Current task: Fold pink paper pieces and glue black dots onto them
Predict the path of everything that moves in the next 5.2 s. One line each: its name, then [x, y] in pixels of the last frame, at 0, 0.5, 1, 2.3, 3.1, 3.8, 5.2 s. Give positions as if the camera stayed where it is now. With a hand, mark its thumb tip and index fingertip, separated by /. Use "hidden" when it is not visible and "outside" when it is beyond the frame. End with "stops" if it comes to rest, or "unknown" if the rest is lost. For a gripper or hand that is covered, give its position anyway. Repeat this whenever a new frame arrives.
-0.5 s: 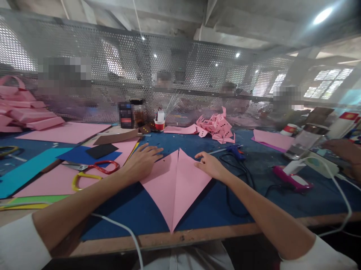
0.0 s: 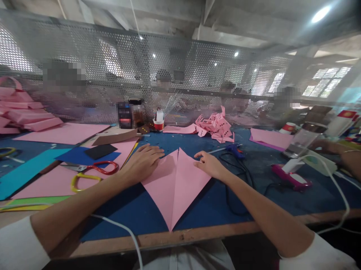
folded pink paper: [175, 184] [177, 184] [177, 184] [175, 181] [175, 179] [175, 179] [175, 176]
left hand: [159, 159]/[166, 156] [171, 177]/[178, 169] [172, 178]/[178, 168] [172, 179]/[177, 168] [172, 178]/[176, 166] [172, 179]/[178, 169] [171, 178]/[175, 173]

